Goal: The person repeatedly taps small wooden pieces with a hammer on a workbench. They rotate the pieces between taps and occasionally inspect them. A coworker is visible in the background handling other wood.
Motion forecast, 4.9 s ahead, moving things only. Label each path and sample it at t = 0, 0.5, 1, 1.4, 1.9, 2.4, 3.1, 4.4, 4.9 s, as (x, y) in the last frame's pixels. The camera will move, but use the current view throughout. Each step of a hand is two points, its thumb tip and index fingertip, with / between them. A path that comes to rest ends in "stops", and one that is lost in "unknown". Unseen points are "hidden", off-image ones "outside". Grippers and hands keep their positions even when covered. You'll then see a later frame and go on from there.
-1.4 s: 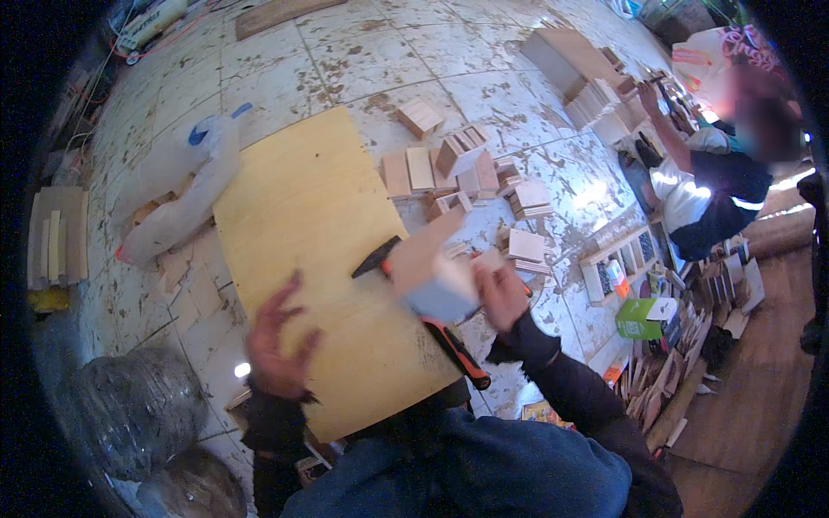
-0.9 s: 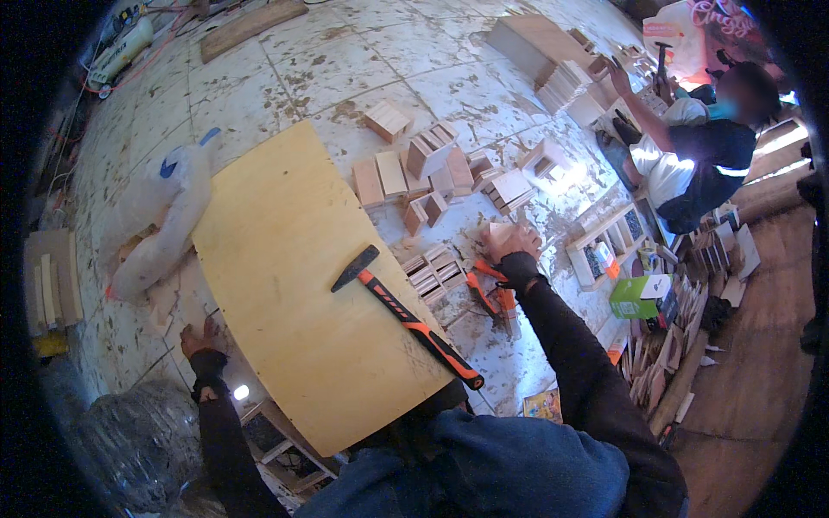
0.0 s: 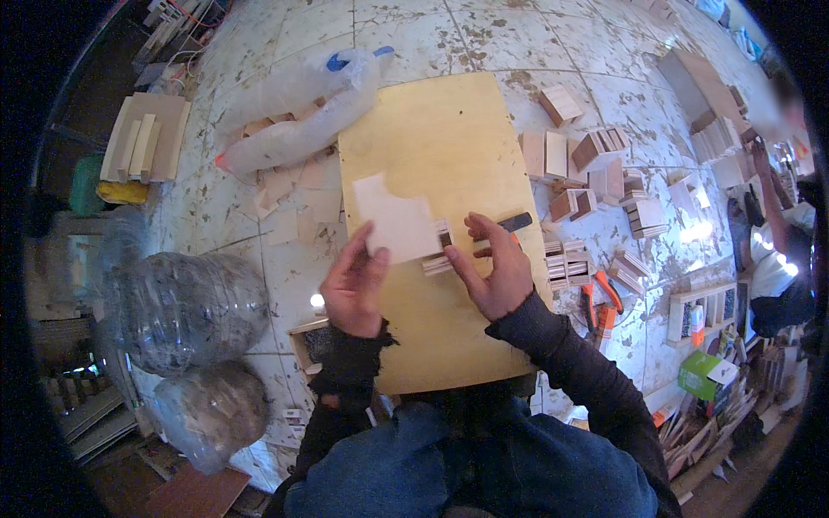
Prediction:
black and orange hammer: (510, 233) (510, 233) (510, 233) (510, 233) (510, 233) (510, 233) (510, 233) (510, 233) (528, 269)
notched plywood panel: (396, 225) (421, 238) (421, 233) (422, 231) (423, 234) (427, 232) (426, 234) (420, 223) (418, 222)
left hand: (379, 253)/(364, 224) (430, 282)/(420, 258) (432, 276)/(425, 258) (433, 275)/(430, 259) (419, 281)/(419, 263) (343, 347)/(338, 340) (315, 348)/(314, 340) (452, 253)/(453, 244) (454, 256)/(447, 242)
right hand: (454, 255)/(469, 227) (474, 270)/(463, 256) (470, 264)/(466, 252) (476, 268)/(460, 251) (482, 285)/(452, 254) (483, 280)/(456, 255) (480, 283)/(454, 254) (500, 271)/(497, 245) (547, 303)/(559, 302)

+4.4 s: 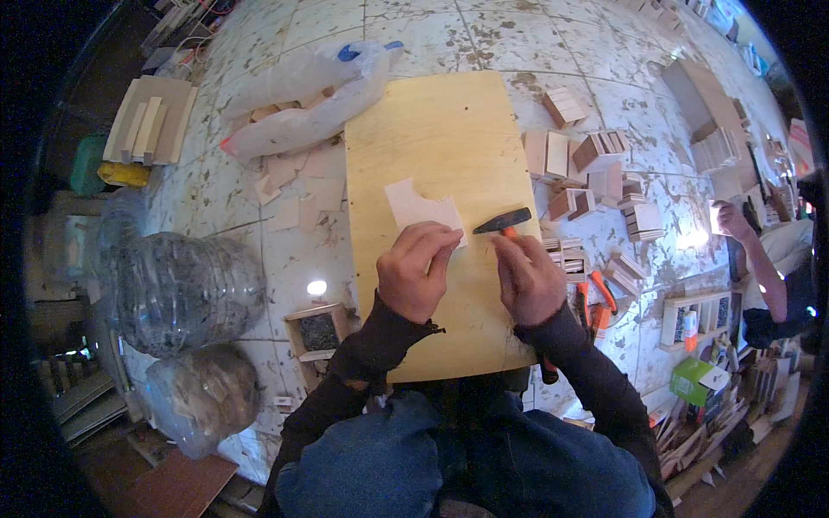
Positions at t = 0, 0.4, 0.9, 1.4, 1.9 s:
black and orange hammer: (513, 241) (531, 259) (610, 265) (500, 284) (509, 276)
left hand: (452, 242)/(454, 233) (454, 245)/(448, 231) (442, 242)/(423, 208) (432, 235)/(424, 211) (445, 250)/(443, 238)
right hand: (498, 263)/(496, 237) (544, 297)/(555, 298) (586, 331)/(569, 348) (518, 339)/(522, 329) (536, 327)/(535, 344)

